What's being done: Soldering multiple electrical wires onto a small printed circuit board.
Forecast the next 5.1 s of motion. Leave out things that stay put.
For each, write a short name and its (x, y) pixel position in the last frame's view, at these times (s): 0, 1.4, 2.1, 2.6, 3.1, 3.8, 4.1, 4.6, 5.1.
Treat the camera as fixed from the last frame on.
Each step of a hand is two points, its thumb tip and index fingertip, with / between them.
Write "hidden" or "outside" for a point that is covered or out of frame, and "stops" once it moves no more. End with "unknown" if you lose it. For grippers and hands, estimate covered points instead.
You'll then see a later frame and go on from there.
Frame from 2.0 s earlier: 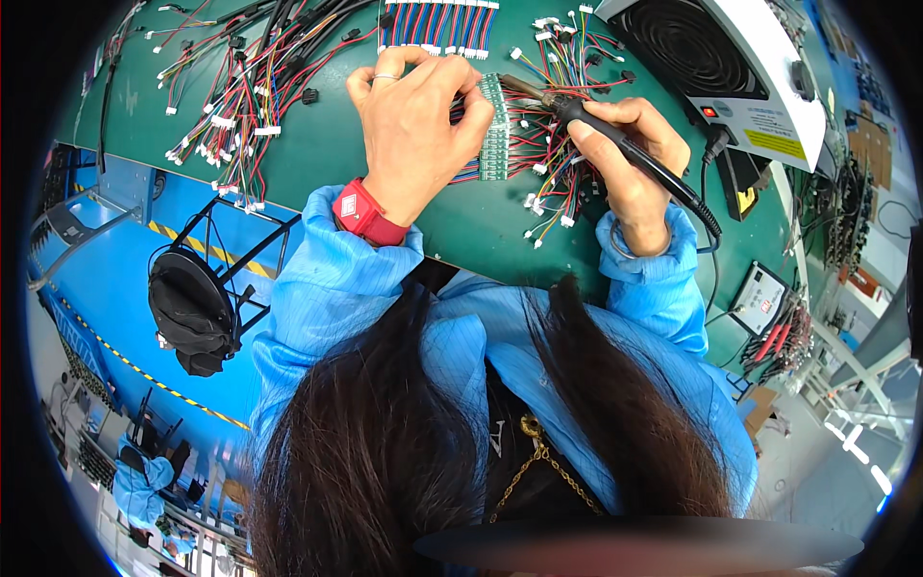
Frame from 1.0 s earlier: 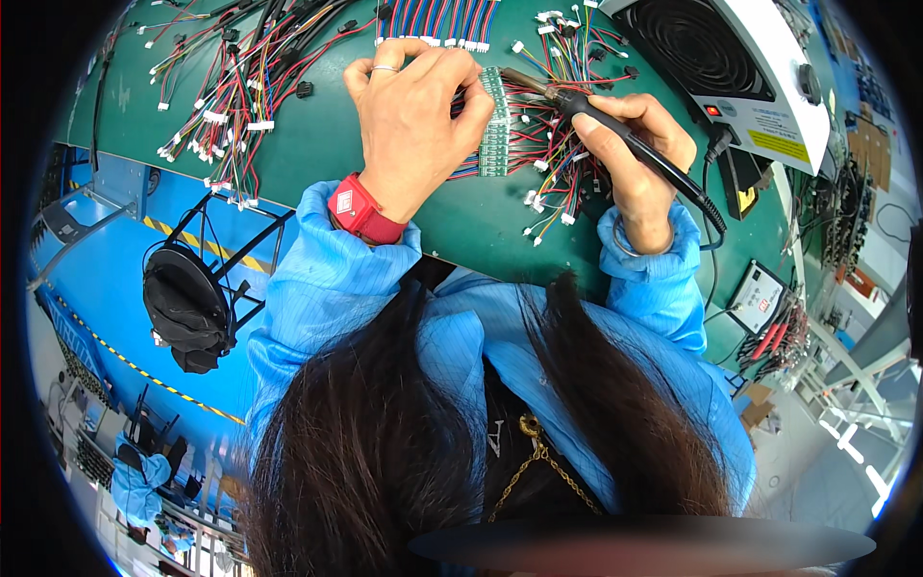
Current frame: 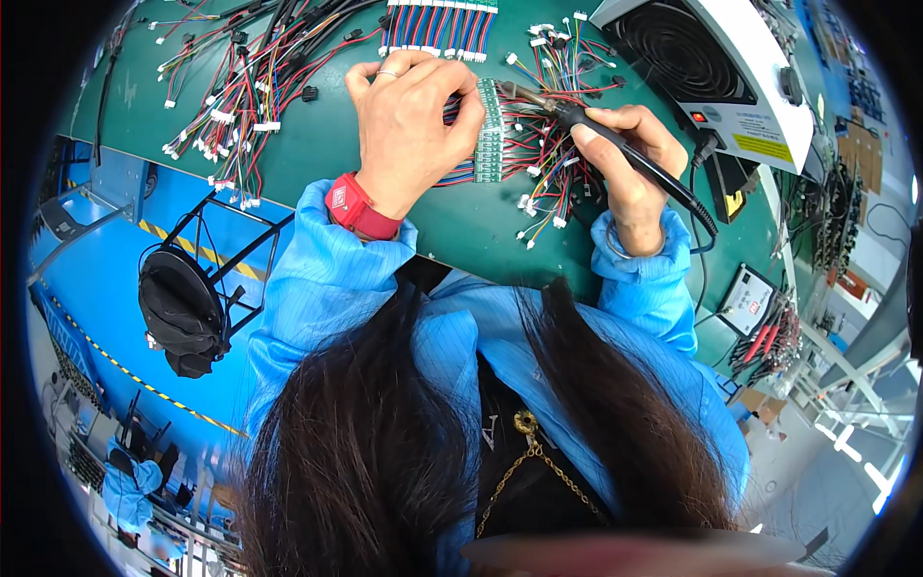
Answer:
right hand: (578, 132)/(586, 117) (572, 133)/(583, 115) (567, 139)/(578, 118) (565, 142)/(580, 123) (569, 137)/(583, 119) (578, 138)/(597, 123) (593, 137)/(608, 127) (569, 134)/(581, 123) (570, 130)/(581, 121)

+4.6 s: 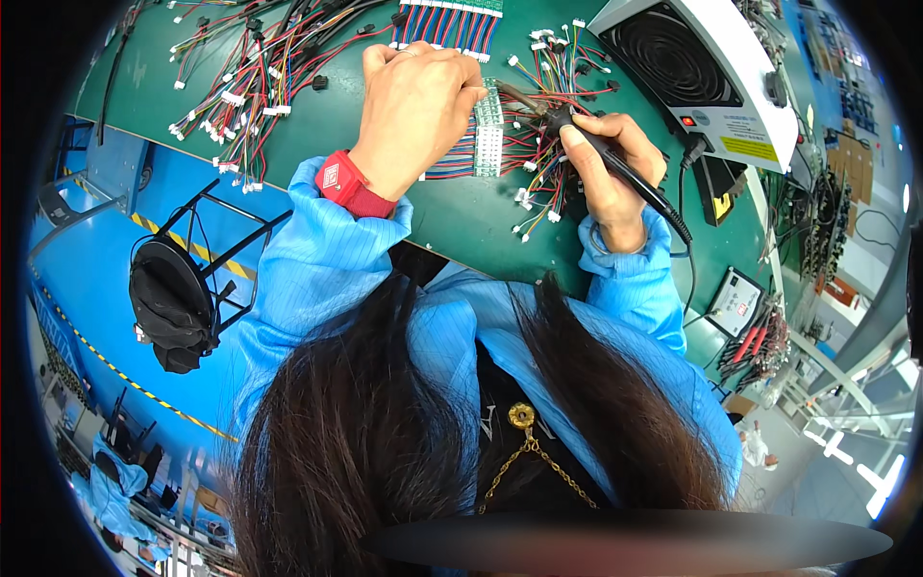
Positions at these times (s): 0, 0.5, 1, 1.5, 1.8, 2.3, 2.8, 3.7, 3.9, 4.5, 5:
black soldering iron: (587, 140) (587, 136) (620, 145) (583, 144) (584, 140) (599, 143) (583, 144) (723, 235) (751, 253) (743, 230) (594, 161)
right hand: (565, 132)/(577, 122) (567, 128)/(577, 120) (606, 135)/(623, 130) (559, 135)/(577, 126) (561, 132)/(575, 121) (581, 134)/(600, 129) (557, 139)/(575, 127) (721, 229)/(731, 234) (751, 236)/(757, 239) (745, 213)/(750, 213) (577, 160)/(594, 147)

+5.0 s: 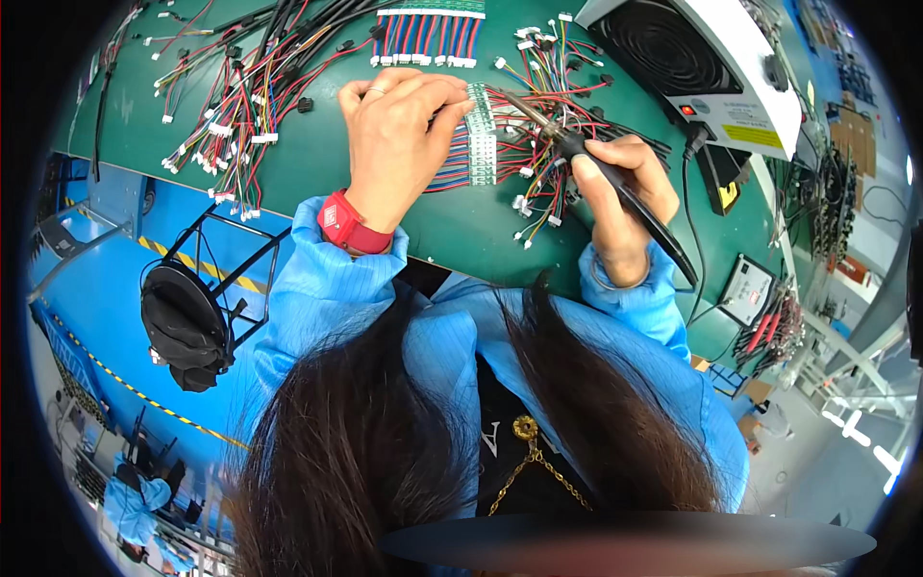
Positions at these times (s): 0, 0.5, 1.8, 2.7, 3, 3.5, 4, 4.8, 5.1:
black soldering iron: (591, 163) (571, 150) (562, 171) (621, 138) (607, 139) (587, 139) stops
left hand: (464, 101)/(458, 97) (466, 105)/(460, 104) (514, 198)/(520, 185) (450, 130)/(447, 130) (461, 113)/(454, 116) (458, 104)/(456, 102) (459, 104)/(454, 108) (461, 105)/(457, 107) (463, 106)/(460, 105)
right hand: (573, 163)/(590, 148) (554, 149)/(569, 136) (523, 189)/(535, 168) (609, 132)/(614, 113) (597, 127)/(597, 118) (568, 126)/(570, 118) stops

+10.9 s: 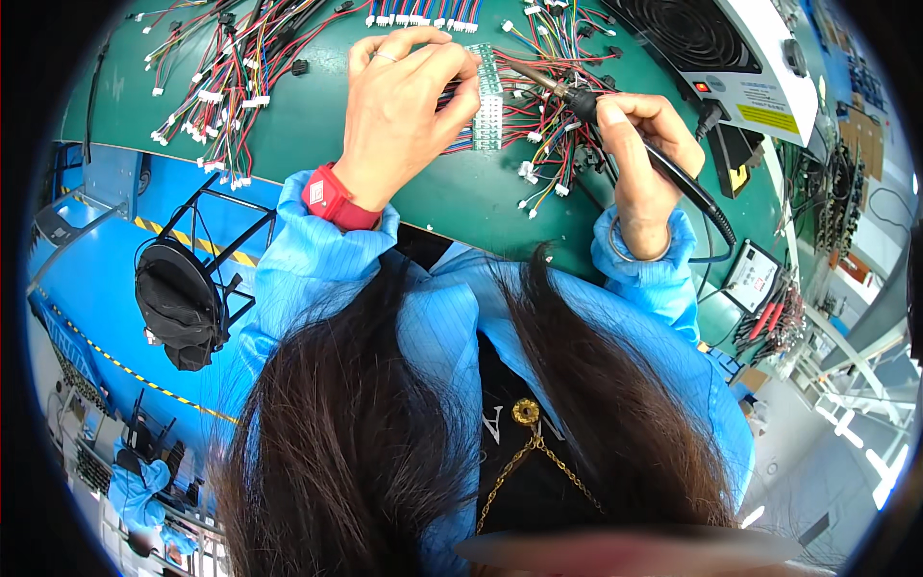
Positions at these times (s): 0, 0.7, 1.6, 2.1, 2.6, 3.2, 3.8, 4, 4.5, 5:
black soldering iron: (616, 124) (598, 118) (598, 118) (603, 121) (601, 120) (601, 121) stops
right hand: (605, 108)/(604, 100) (581, 103)/(582, 98) stops

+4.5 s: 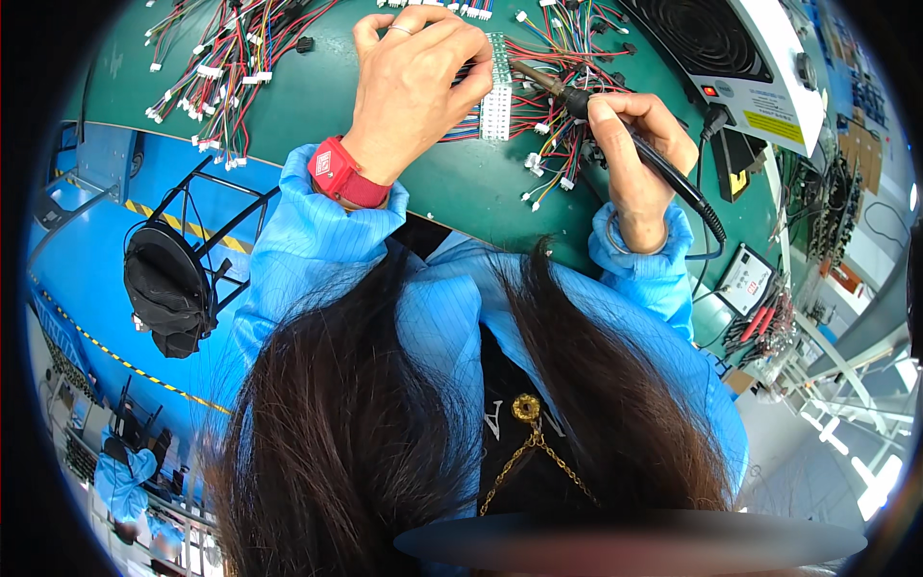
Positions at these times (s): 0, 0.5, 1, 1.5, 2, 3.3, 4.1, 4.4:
black soldering iron: (610, 123) (610, 123) (629, 128) (617, 130) (612, 128) (619, 133) (610, 127) (610, 129)
right hand: (593, 104)/(596, 98) (592, 104)/(596, 98) (617, 105)/(621, 104) (606, 110)/(609, 107) (600, 109)/(603, 108) (604, 111)/(608, 110) (595, 108)/(596, 104) (593, 107)/(595, 106)

